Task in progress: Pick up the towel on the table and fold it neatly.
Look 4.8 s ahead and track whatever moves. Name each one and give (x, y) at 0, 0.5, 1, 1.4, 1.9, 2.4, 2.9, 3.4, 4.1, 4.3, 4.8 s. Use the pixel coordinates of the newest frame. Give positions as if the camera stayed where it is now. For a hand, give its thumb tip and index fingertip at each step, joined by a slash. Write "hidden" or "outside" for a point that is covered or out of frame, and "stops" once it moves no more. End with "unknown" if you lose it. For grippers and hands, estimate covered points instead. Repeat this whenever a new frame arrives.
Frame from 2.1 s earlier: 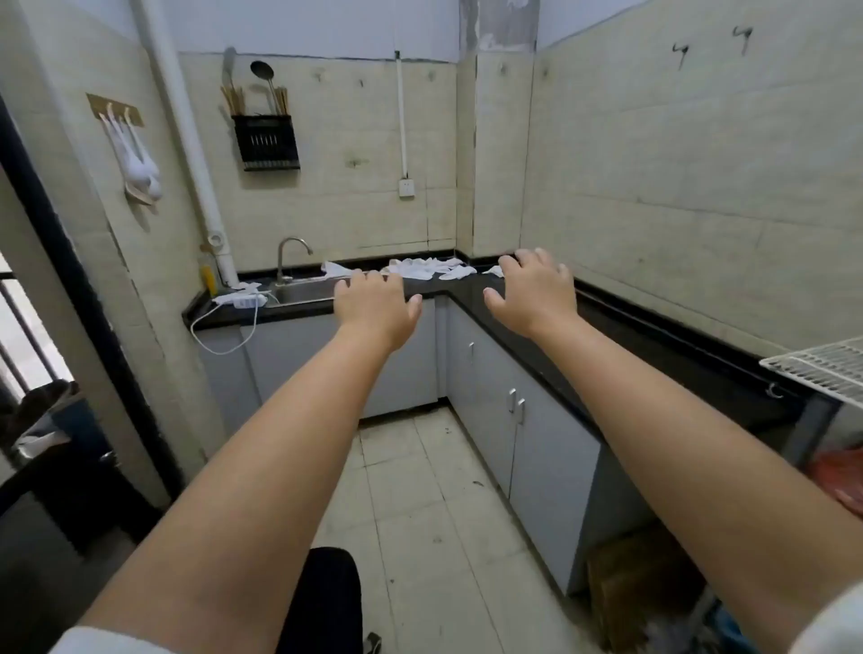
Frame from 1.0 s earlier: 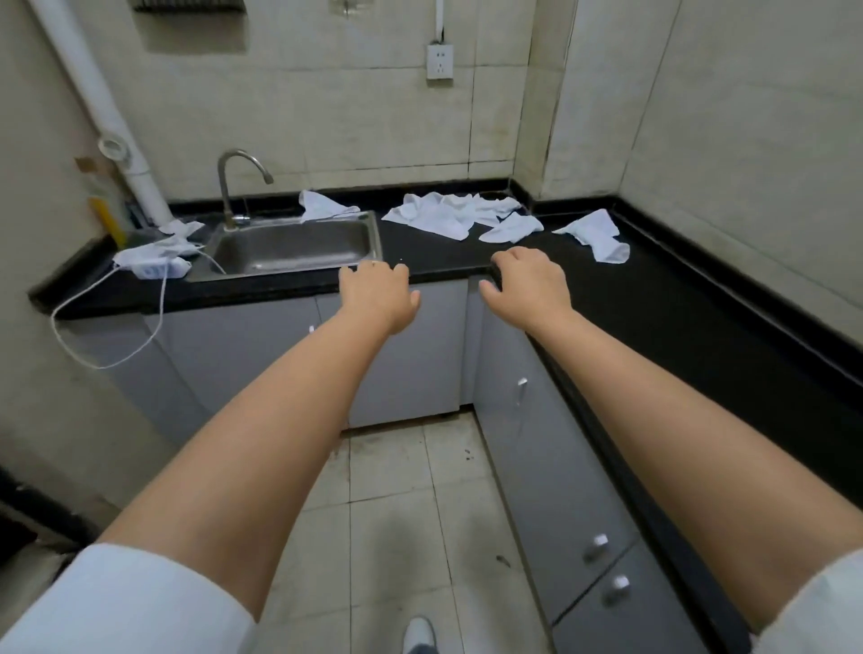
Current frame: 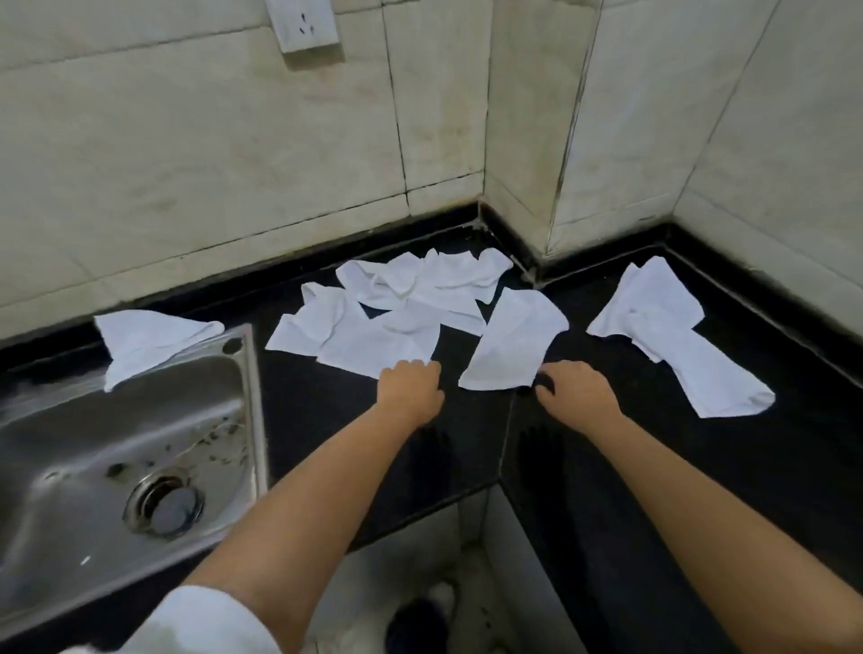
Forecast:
white towel: (514, 340) (513, 338) (613, 368) outside outside outside outside outside outside outside outside
left hand: (436, 383)/(427, 369) (461, 381)/(461, 381) (568, 293)/(563, 312) outside outside (794, 641)/(774, 636) (765, 641)/(756, 632) (812, 626)/(812, 628) outside/(807, 628) outside/(808, 630) (701, 587)/(685, 545)
right hand: (538, 380)/(542, 375) (525, 381)/(525, 371) (696, 389)/(690, 374) outside outside outside outside outside outside outside outside

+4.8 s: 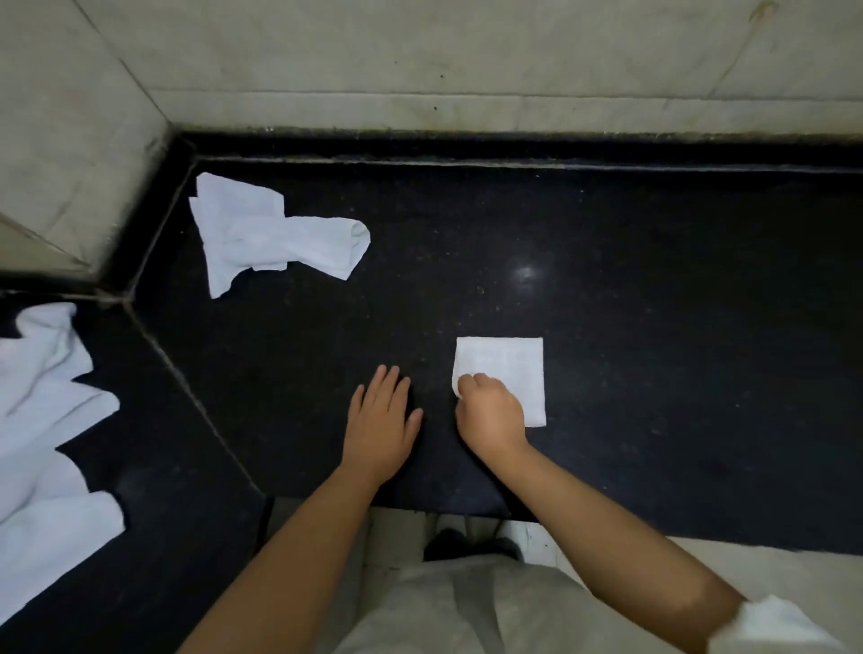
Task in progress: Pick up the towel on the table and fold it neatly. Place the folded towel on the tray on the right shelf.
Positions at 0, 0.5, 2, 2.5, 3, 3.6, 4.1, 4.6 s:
white towel: (502, 378) (503, 370) outside outside hidden outside outside outside
left hand: (423, 401)/(405, 377) (437, 380)/(421, 368) (815, 356)/(803, 356) outside unknown
right hand: (475, 429)/(473, 416) (494, 394)/(490, 407) outside outside unknown

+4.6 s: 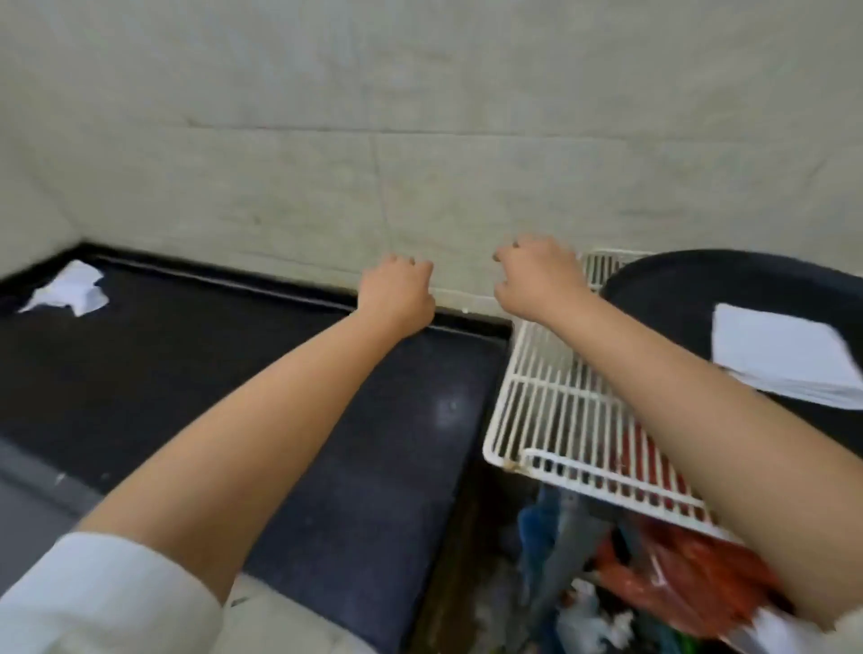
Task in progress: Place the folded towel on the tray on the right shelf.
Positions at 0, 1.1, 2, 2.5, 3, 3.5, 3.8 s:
white towel: (82, 297) (82, 297) (82, 299) (73, 303) (49, 371) (52, 403) (47, 390)
left hand: (427, 288)/(422, 267) outside outside outside (21, 353)/(43, 356) (18, 377)/(36, 382) (7, 357)/(16, 362)
right hand: (508, 277)/(501, 256) outside (42, 315)/(57, 312) (47, 305)/(51, 306) (9, 375)/(13, 356) (17, 390)/(55, 379) (24, 349)/(20, 349)

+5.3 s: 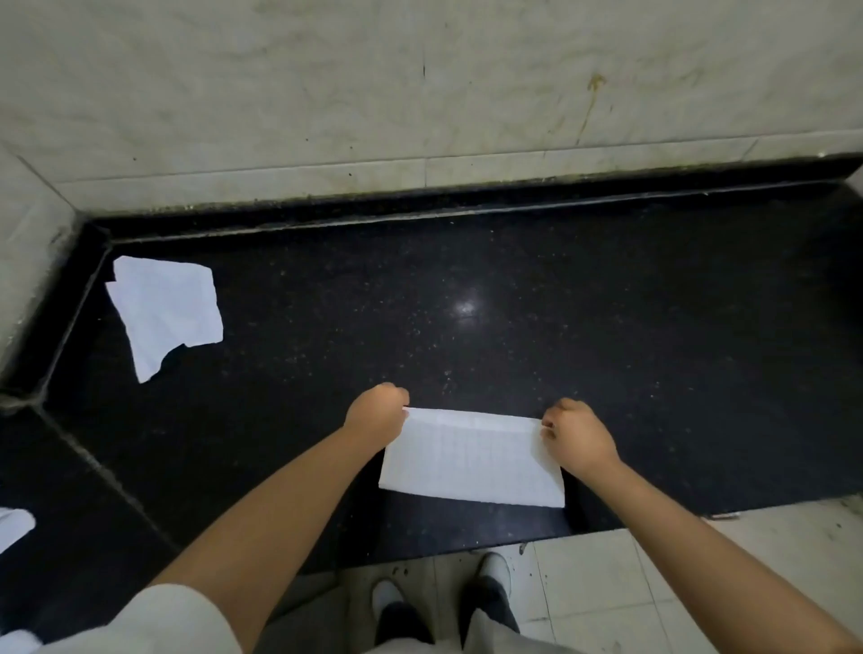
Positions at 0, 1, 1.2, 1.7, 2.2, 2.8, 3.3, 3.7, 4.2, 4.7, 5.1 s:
white towel: (473, 456) (448, 404) (447, 429) (452, 427) (401, 418) (389, 428) (392, 435) (395, 434) (841, 556) outside outside
left hand: (399, 402)/(400, 400) (375, 439)/(361, 442) (359, 522)/(351, 510) (417, 429)/(405, 387) (368, 425)/(356, 392) (314, 455)/(305, 416) (345, 481)/(358, 467) (398, 478)/(393, 449) (836, 528)/(800, 498) outside outside
right hand: (553, 422)/(548, 426) (542, 426)/(541, 429) (551, 495)/(538, 475) (527, 438)/(542, 445) (411, 419)/(419, 431) (372, 476)/(374, 480) (467, 520)/(442, 484) (445, 461)/(439, 462) outside outside outside

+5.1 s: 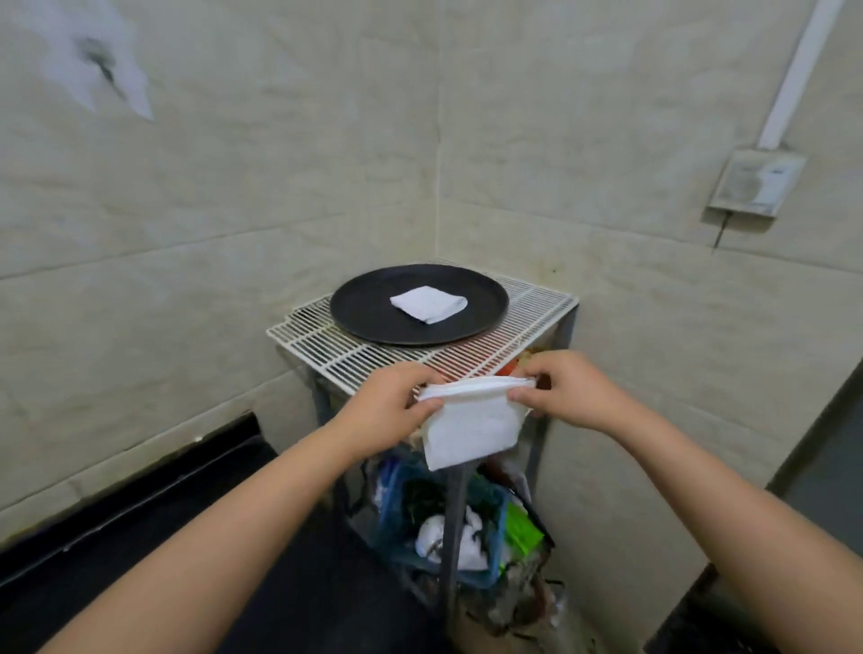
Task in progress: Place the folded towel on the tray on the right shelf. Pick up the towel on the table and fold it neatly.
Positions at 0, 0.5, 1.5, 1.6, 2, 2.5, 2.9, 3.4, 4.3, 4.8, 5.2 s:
white towel: (472, 421) (435, 248) (443, 286) (443, 286) hidden hidden hidden hidden hidden hidden hidden
left hand: (441, 395)/(445, 384) (416, 260)/(416, 251) (377, 348)/(353, 331) (315, 408)/(282, 392) unknown
right hand: (506, 390)/(500, 387) (460, 252)/(451, 251) (405, 319)/(390, 313) (358, 360)/(337, 353) unknown

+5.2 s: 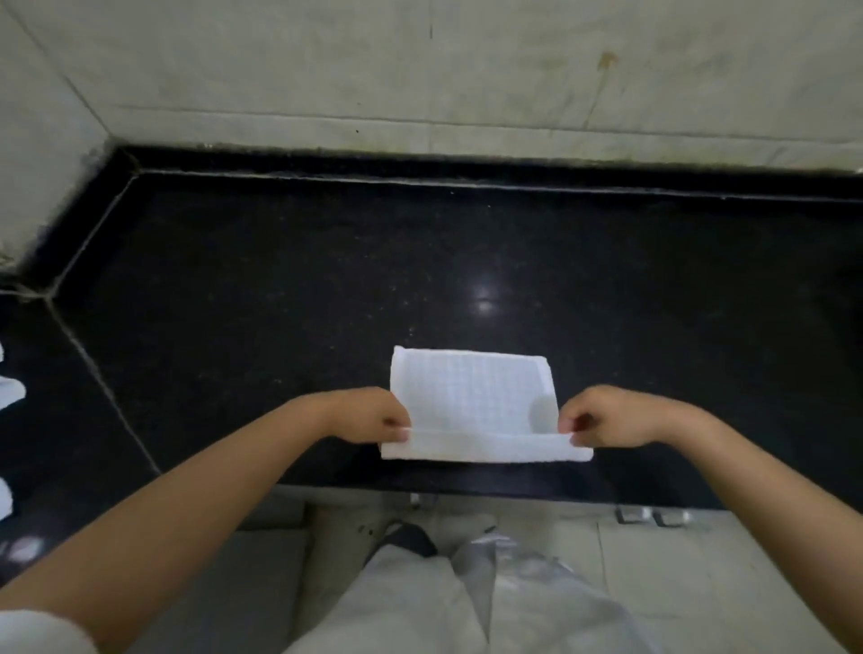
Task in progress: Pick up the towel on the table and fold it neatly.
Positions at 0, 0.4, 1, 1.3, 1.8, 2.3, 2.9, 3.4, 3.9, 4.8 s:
white towel: (479, 406) (484, 433) (481, 418) (497, 319) (487, 394) (486, 394) (448, 387) (447, 391) (451, 379) outside
left hand: (409, 432)/(389, 447) (419, 374)/(414, 379) (414, 359)/(414, 360) (414, 316)/(411, 320) (426, 396)/(424, 393) (442, 382)/(432, 343) (336, 380)/(330, 351) (423, 391)/(433, 384) (447, 406)/(447, 384) outside
right hand: (569, 439)/(561, 445) (566, 392)/(555, 395) (565, 386)/(558, 384) (600, 340)/(588, 333) (566, 425)/(581, 415) (548, 397)/(553, 397) (402, 400)/(413, 382) (485, 470)/(470, 445) (476, 405)/(471, 414) outside

